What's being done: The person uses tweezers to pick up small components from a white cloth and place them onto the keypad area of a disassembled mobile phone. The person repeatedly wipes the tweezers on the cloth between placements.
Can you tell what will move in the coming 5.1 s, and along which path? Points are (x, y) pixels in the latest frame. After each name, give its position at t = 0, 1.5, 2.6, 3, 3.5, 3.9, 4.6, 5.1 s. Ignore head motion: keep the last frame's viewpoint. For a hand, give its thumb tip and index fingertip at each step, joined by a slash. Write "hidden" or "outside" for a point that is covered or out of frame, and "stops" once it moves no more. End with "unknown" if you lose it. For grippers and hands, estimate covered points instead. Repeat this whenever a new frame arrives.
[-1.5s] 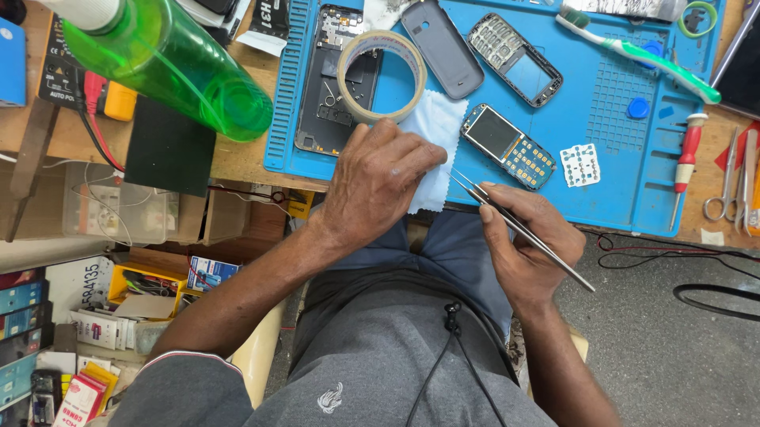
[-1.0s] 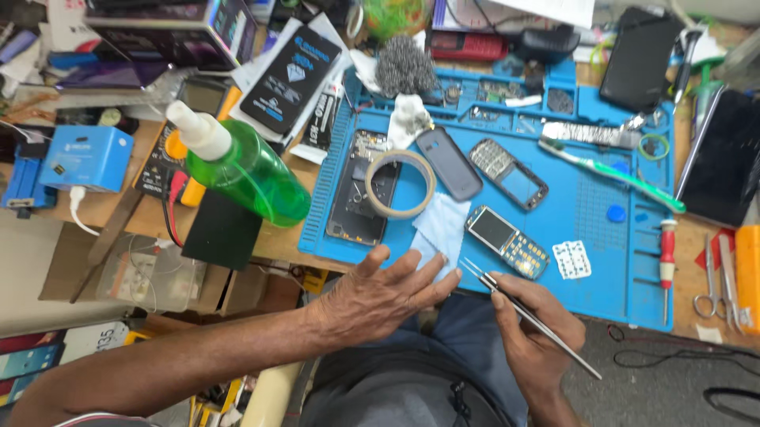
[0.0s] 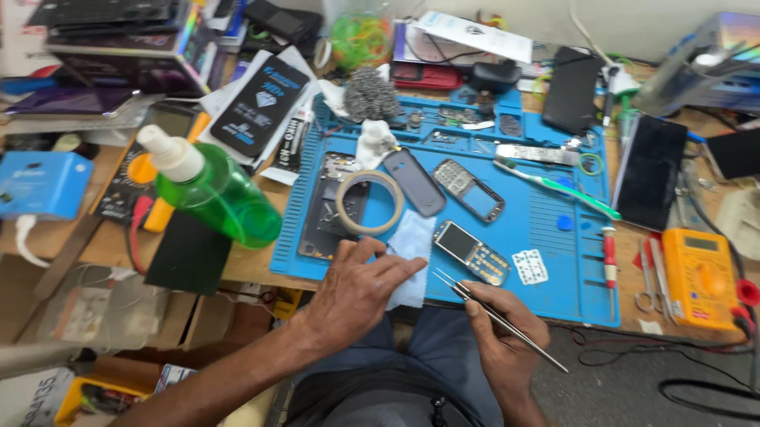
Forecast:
metal tweezers: (500, 320) (452, 309) (459, 313) (457, 312) (446, 310) stops
pale blue cleaning cloth: (411, 255) (407, 242) (401, 248) stops
left hand: (393, 284)/(422, 262) (389, 274)/(390, 254) (375, 286)/(391, 261) (391, 281)/(385, 246) (376, 250)/(368, 246) (369, 255)/(361, 247) (376, 262)/(376, 250) (373, 264)/(372, 250)
right hand: (471, 301)/(475, 285) (423, 292)/(432, 276) (428, 294)/(436, 280) (426, 291)/(433, 281) (417, 295)/(424, 282) stops

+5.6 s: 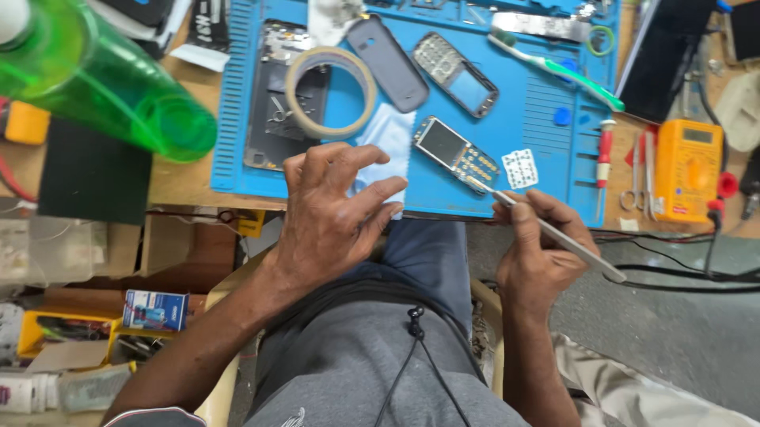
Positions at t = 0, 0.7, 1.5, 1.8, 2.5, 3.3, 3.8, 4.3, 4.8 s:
metal tweezers: (546, 229) (568, 227) (573, 227) (570, 235) (552, 243) (552, 241) (551, 241) (550, 240) (580, 244)
left hand: (398, 208)/(402, 185) (459, 203)/(467, 184) (463, 207)/(476, 184) (463, 203)/(469, 184) (430, 193)/(408, 178) (432, 194)/(412, 175) (433, 193)/(413, 173) (433, 191)/(414, 171) (442, 185)/(425, 165)
right hand: (521, 205)/(532, 195) (535, 200)/(543, 191) (541, 204)/(546, 195) (541, 212)/(550, 201) (516, 220)/(529, 213) (518, 218)/(528, 208) (516, 219)/(528, 209) (516, 217)/(527, 208) (545, 220)/(559, 210)

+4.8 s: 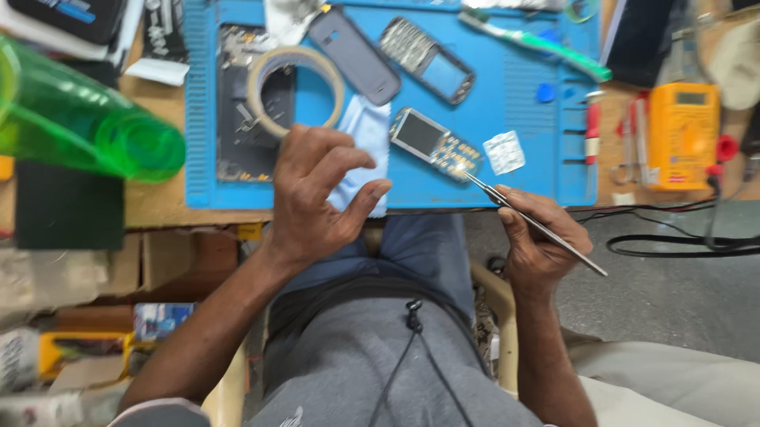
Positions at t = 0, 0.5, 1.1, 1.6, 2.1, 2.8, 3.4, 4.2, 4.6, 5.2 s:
metal tweezers: (537, 224) (543, 226) (544, 226) (530, 224) (565, 208) (527, 212) (435, 202) (450, 226) (445, 229) (421, 234)
pale blue cleaning cloth: (362, 154) (362, 154) (362, 154) (362, 154) (362, 154) (351, 162) (342, 169) (355, 175) (355, 178) (335, 182)
white keypad dome sheet: (503, 153) (503, 153) (487, 162) (485, 158) (477, 169) (482, 162) stops
left hand: (388, 188)/(368, 171) (471, 228)/(478, 182) (480, 217)/(473, 177) (478, 214)/(473, 174) (470, 187)/(473, 171) (403, 135)/(409, 126) (336, 189)/(334, 179) (337, 224)/(339, 216) (324, 211)/(335, 206) (290, 193)/(290, 183)
right hand: (501, 206)/(513, 194) (507, 203)/(520, 190) (507, 199)/(518, 189) (499, 200)/(512, 190) (540, 186)/(543, 180) (494, 190)/(496, 183) (394, 192)/(398, 186) (410, 215)/(414, 202) (406, 217)/(411, 203) (384, 224)/(390, 210)

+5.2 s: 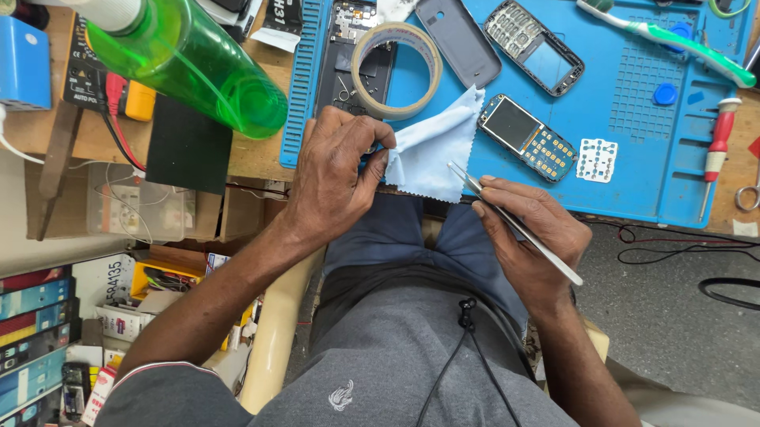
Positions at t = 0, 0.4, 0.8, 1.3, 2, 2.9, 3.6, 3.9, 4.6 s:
metal tweezers: (515, 223) (517, 215) (519, 214) (533, 221) (516, 223) (509, 226) (674, 203) (673, 202) (680, 204)
pale blue cleaning cloth: (436, 151) (438, 146) (444, 145) (450, 141) (443, 150) (459, 145) stops
left hand: (387, 155)/(390, 144) (399, 155)/(402, 146) (415, 161)/(418, 152) (425, 185)/(430, 173) (388, 168)/(396, 157) (369, 159)/(377, 139) (511, 170)/(534, 151) (521, 171)/(546, 157) (524, 165)/(551, 152)
right hand: (474, 205)/(487, 191) (477, 196)/(490, 183) (477, 194)/(490, 181) (488, 197)/(500, 183) (477, 200)/(489, 188) (475, 203)/(484, 194) (631, 175)/(642, 167) (628, 176)/(639, 168) (637, 179)/(647, 176)

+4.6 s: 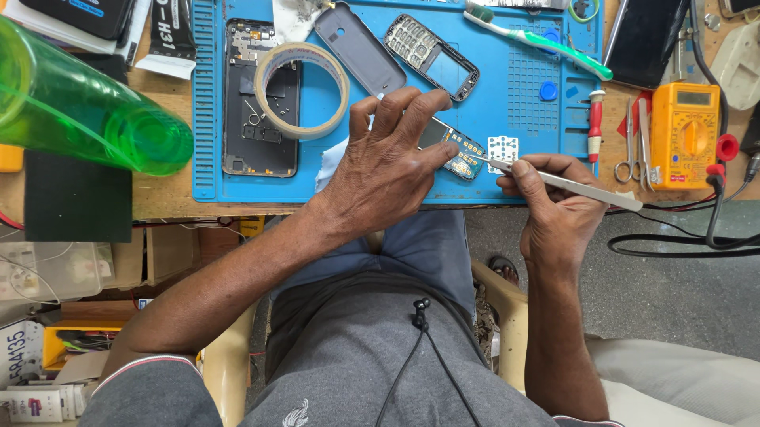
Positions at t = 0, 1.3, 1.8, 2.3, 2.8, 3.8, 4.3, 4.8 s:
metal tweezers: (556, 181) (539, 204) (535, 204) (536, 205) (563, 222) (553, 228) (572, 221) (586, 214)
left hand: (428, 166)/(447, 151) (385, 143)/(402, 121) (386, 141)/(401, 119) (386, 140)/(401, 118) (434, 189)/(459, 171) (492, 209)/(492, 176) (486, 200)/(493, 176) (462, 139)/(498, 114)
right hand: (521, 165)/(529, 161) (503, 186)/(514, 177) (498, 187)/(508, 177) (501, 186)/(512, 177) (534, 201)/(548, 190) (518, 199)/(532, 190) (537, 194)/(546, 185) (553, 189)/(561, 184)

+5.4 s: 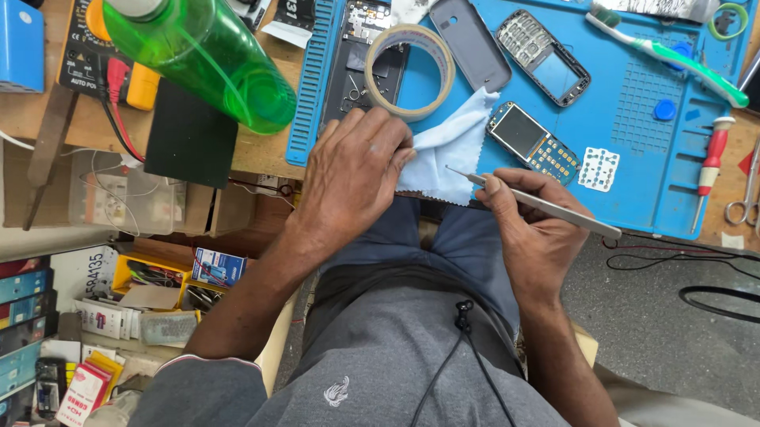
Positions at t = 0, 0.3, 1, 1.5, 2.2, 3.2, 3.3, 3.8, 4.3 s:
metal tweezers: (533, 202) (536, 198) (549, 210) (542, 206) (508, 208) (510, 215) (508, 215) (513, 221) (517, 216)
pale blue cleaning cloth: (446, 152) (454, 150) (457, 149) (460, 141) (446, 145) (454, 143) (456, 143) (463, 147) (449, 162)
left hand: (414, 154)/(404, 145) (429, 158)/(424, 139) (393, 194)/(425, 174) (421, 172)/(429, 147) (428, 184)/(429, 148) (435, 165)/(449, 133) (436, 164)/(453, 132) (409, 174)/(436, 152) (414, 180)/(425, 142)
right hand: (494, 179)/(501, 169) (495, 177)/(501, 169) (509, 187)/(517, 175) (500, 189)/(513, 173) (471, 192)/(481, 177) (474, 193)/(486, 181) stops

